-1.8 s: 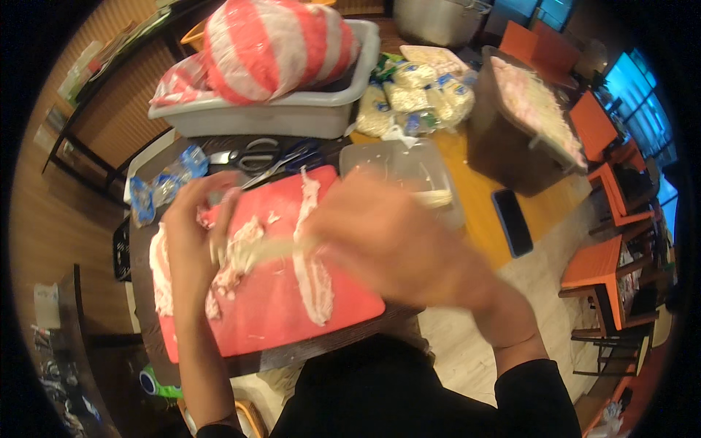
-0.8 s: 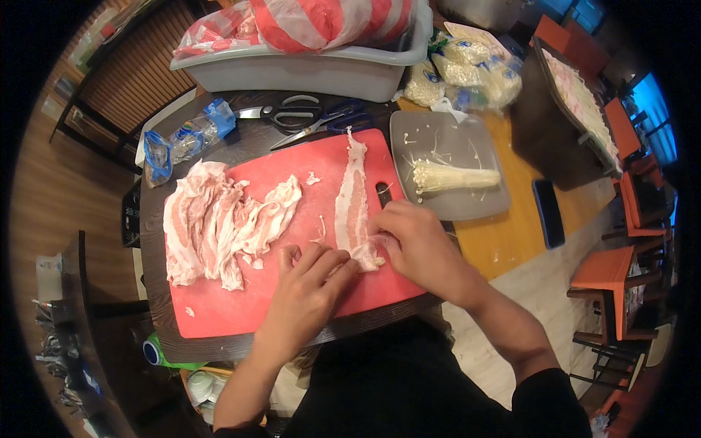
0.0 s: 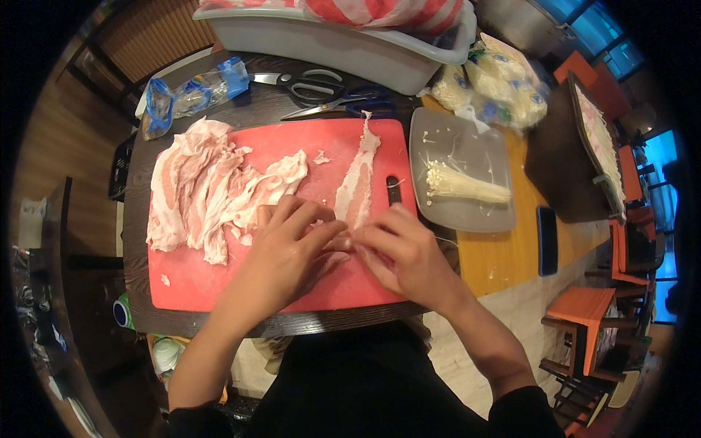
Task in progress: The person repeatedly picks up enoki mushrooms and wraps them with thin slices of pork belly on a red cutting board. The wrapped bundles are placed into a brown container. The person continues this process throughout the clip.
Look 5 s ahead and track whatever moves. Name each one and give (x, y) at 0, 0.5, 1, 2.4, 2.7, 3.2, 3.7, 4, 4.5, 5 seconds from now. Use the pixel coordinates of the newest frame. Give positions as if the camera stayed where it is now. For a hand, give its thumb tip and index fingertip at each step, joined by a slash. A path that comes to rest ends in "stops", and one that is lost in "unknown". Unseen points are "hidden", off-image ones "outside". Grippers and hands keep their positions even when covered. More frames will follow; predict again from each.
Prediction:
small enoki mushroom bunch: (343, 242) (346, 218) (345, 232) (351, 183) (331, 158) (402, 119) (598, 126) (573, 103) hidden hidden
thin pork belly slice: (355, 192) (357, 181) (364, 200) (359, 183) (341, 159) (465, 126) (554, 96) (569, 91) hidden hidden
left hand: (335, 257)/(339, 233) (333, 230)/(335, 211) (333, 249)/(346, 221) (332, 193)/(335, 165) (304, 144)/(313, 121) (207, 173)/(205, 143) (152, 216)/(146, 199) (137, 239)/(131, 225) (147, 262)/(143, 247) (184, 182)/(167, 160)
right hand: (364, 250)/(359, 237) (360, 225)/(357, 207) (358, 246)/(360, 230) (358, 193)/(357, 169) (346, 169)/(345, 145) (445, 134)/(439, 125) (589, 99)/(595, 93) (567, 100)/(569, 91) (602, 62)/(601, 62) (192, 146)/(198, 127)

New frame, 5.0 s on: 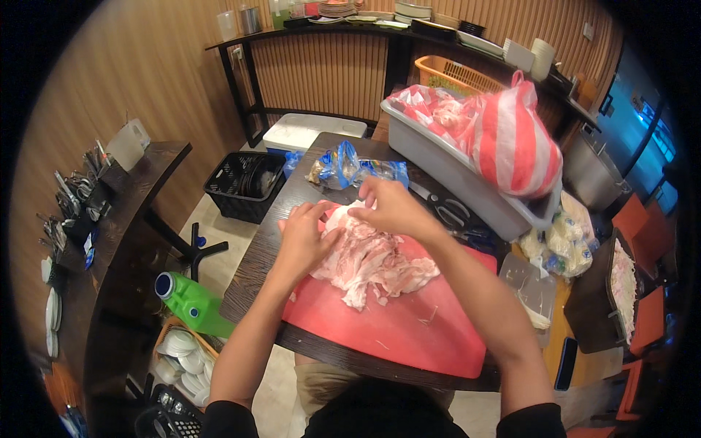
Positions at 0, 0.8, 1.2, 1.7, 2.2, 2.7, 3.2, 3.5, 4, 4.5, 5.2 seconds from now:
thin pork belly slice: (340, 224) (395, 222) (379, 232) (383, 241) (522, 185) (459, 314) (459, 314) (459, 314) (459, 314) (459, 314) (448, 300)
small enoki mushroom bunch: hidden hidden hidden hidden hidden hidden (507, 313) (514, 306) (610, 281) (438, 338) (435, 341)
left hand: (338, 234)/(330, 208) (374, 258)/(368, 246) (333, 298)/(324, 293) (319, 322)/(316, 310) (417, 231)/(434, 215) (418, 292)/(439, 279) (500, 311)/(513, 283) (505, 316)/(505, 299) (504, 308)/(510, 294) (410, 340)/(427, 323) (415, 353)/(433, 341)
right hand: (359, 213)/(366, 201) (428, 200)/(420, 193) (435, 193)/(432, 185) (434, 188)/(424, 182) (555, 148)/(546, 135) (482, 365)/(482, 353) (513, 321)/(516, 312) (518, 314)/(521, 309) (596, 286)/(599, 277) (445, 355)/(450, 343) (446, 336)/(445, 325)

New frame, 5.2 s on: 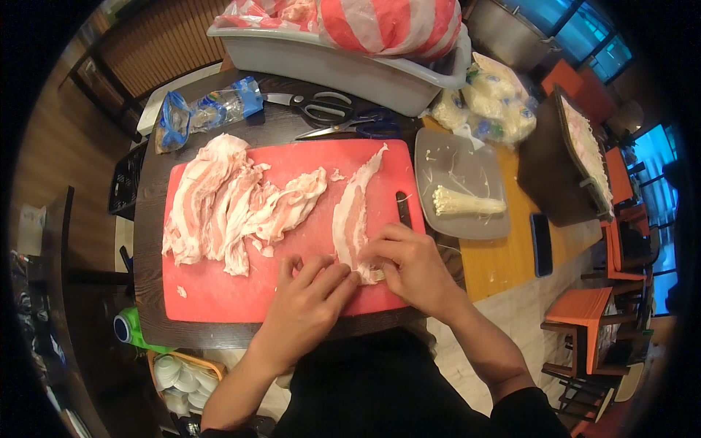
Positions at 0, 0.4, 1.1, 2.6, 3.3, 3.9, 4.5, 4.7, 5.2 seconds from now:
thin pork belly slice: (350, 219) (352, 219) (354, 214) (371, 218) (371, 225) (368, 181) (417, 138) (615, 116) (550, 106)
small enoki mushroom bunch: (359, 273) (348, 273) (356, 258) (350, 236) (361, 228) (362, 181) (397, 130) (612, 135) (561, 116)
left hand: (341, 297)/(355, 275) (334, 285)/(345, 265) (336, 278)/(345, 259) (343, 249)/(348, 229) (355, 238)/(360, 212) (350, 183)/(353, 161) (256, 168)/(264, 131) (206, 195)/(196, 157) (144, 251)/(130, 225)
right hand: (372, 261)/(364, 249) (367, 278)/(361, 268) (370, 256)/(365, 243) (372, 250)/(373, 234) (378, 241)/(373, 220) (376, 187)/(371, 164) (417, 145)/(425, 132) (609, 121)/(620, 116) (555, 111)/(554, 104)

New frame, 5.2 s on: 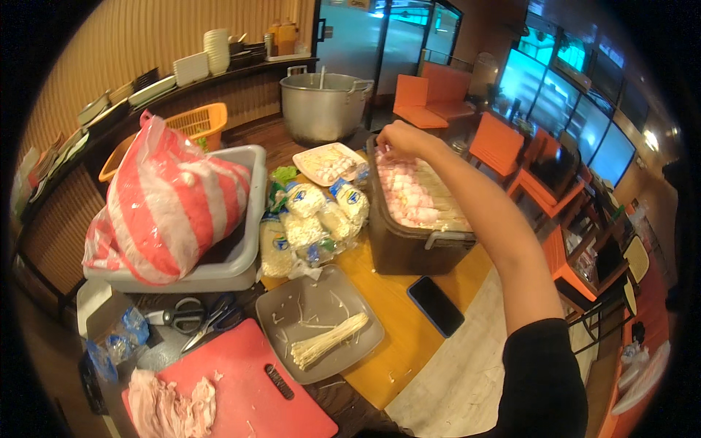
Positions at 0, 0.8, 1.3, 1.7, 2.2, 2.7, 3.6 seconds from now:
left hand: outside (160, 420)/(141, 406) (163, 418)/(143, 408) (164, 419)/(144, 412) (163, 420)/(140, 410) (164, 420)/(139, 399) (164, 420)/(137, 399)
right hand: (391, 158)/(388, 151) (152, 388)/(140, 383) (157, 386)/(143, 381) (155, 382)/(147, 381) (154, 385)/(146, 384) (165, 389)/(155, 381) (169, 391)/(153, 385)

